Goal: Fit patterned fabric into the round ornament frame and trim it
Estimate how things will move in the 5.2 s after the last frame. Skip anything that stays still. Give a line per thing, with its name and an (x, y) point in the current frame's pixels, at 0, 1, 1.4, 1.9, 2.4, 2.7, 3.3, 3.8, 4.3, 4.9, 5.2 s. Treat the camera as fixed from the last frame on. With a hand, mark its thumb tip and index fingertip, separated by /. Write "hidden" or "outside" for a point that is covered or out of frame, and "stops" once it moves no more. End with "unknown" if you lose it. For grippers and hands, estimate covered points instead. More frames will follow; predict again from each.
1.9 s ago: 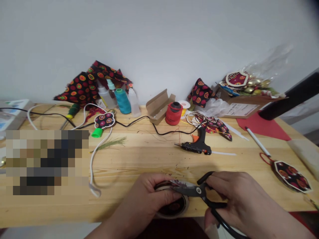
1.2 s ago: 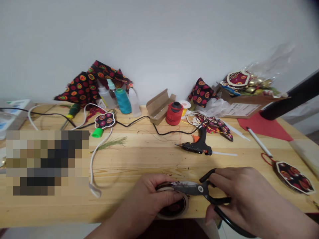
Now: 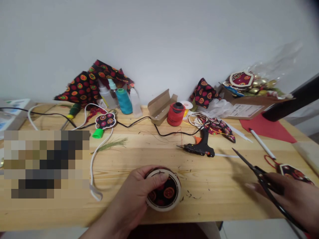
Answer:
round ornament frame with patterned fabric: (163, 190) (148, 171) (146, 169) (161, 179) (167, 184) (168, 184) (177, 184) (176, 183) stops
left hand: (171, 174)/(171, 174) (153, 159)/(150, 154) (148, 155)/(147, 151) (163, 162)/(164, 161) (168, 168)/(169, 165) (169, 169)/(171, 166) (165, 175)/(170, 165) (164, 175)/(172, 172) (160, 180)/(161, 165) (160, 192)/(161, 159) (160, 191)/(161, 158)
right hand: (252, 180)/(259, 187) (190, 204)/(182, 183) (186, 172)/(178, 164) (177, 174)/(172, 169) (178, 176)/(176, 177) (179, 176)/(177, 179) (187, 175)/(183, 176) (184, 172)/(181, 177) (189, 178)/(184, 168) (186, 195)/(182, 169) (185, 194)/(182, 169)

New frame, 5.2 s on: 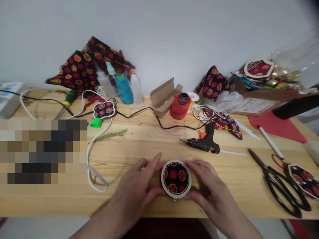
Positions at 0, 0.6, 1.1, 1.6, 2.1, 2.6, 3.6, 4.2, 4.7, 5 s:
left hand: (161, 185)/(163, 152) (160, 185)/(163, 152) (165, 186)/(172, 171) (165, 186)/(170, 173) (161, 166)/(166, 164) (164, 164)/(166, 168) (170, 190)/(168, 154) (168, 191)/(168, 154) (169, 190)/(170, 159) (159, 181)/(162, 157)
right hand: (187, 190)/(185, 165) (186, 190)/(184, 165) (185, 190)/(184, 165) (185, 191)/(183, 165) (173, 205)/(180, 165) (170, 198)/(177, 165) (182, 196)/(185, 166) (181, 192)/(183, 164) (183, 193)/(184, 165) (191, 192)/(195, 167)

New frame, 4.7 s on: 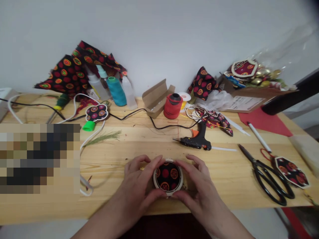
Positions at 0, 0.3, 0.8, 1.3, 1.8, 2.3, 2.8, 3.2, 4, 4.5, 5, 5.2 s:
round ornament frame with patterned fabric: (168, 177) (169, 178) (167, 178) (169, 169) stops
left hand: (163, 189)/(163, 158) (152, 180)/(155, 157) (152, 185)/(153, 156) (153, 175)/(155, 149) (154, 178)/(155, 151) (159, 179)/(153, 151) (159, 175)/(153, 150) (155, 171)/(151, 150) (148, 165)/(148, 149) (151, 169)/(153, 149) (165, 179)/(163, 150) (165, 179)/(164, 151)
right hand: (176, 191)/(176, 163) (183, 189)/(186, 165) (182, 189)/(181, 166) (201, 159)/(202, 141) (204, 147)/(205, 133) (211, 144)/(210, 135) (190, 135)/(190, 141) (181, 130)/(180, 134) (134, 19)/(145, 48) (185, 168)/(178, 157) (177, 181)/(179, 153) (177, 180)/(179, 154)

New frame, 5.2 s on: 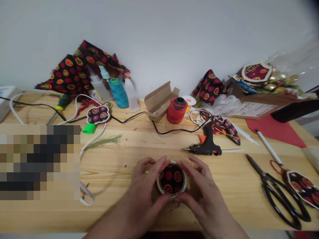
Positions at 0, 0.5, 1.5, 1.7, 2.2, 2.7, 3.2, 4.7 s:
round ornament frame with patterned fabric: (171, 179) (172, 179) (171, 178) (171, 178) (170, 178) (167, 178) (168, 174) (124, 138)
left hand: (166, 190)/(166, 160) (163, 189)/(166, 160) (163, 186)/(164, 159) (152, 177)/(155, 158) (148, 178)/(151, 160) (157, 189)/(171, 173) (170, 182)/(178, 165) (142, 150)/(144, 133)
right hand: (179, 192)/(182, 164) (178, 191)/(180, 164) (181, 190)/(183, 164) (185, 192)/(182, 172) (168, 196)/(179, 160) (172, 199)/(187, 160) (198, 189)/(202, 172) (198, 134)/(195, 144)

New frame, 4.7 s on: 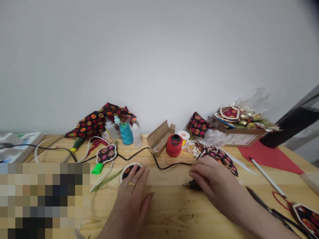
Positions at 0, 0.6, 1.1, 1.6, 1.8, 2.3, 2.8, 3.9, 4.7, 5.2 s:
red thread spool: (174, 145) (173, 146) (164, 145) (158, 141) (162, 141) stops
small open cardboard box: (160, 139) (160, 139) (155, 136) (153, 133) stops
small dark patterned fabric piece: (198, 125) (198, 125) (198, 125) (198, 125) (202, 121) (217, 113) (234, 104) (234, 104) (234, 104) (229, 102)
olive green thread spool: hidden hidden hidden hidden hidden (192, 132) (191, 131) (170, 139) (167, 164) (165, 167)
left hand: (147, 189)/(149, 170) (159, 205)/(166, 191) (162, 206)/(169, 197) stops
right hand: (193, 170)/(193, 180) (177, 136)/(175, 126) (162, 147)/(166, 137) (155, 143)/(161, 130) (178, 126)/(182, 117) unknown

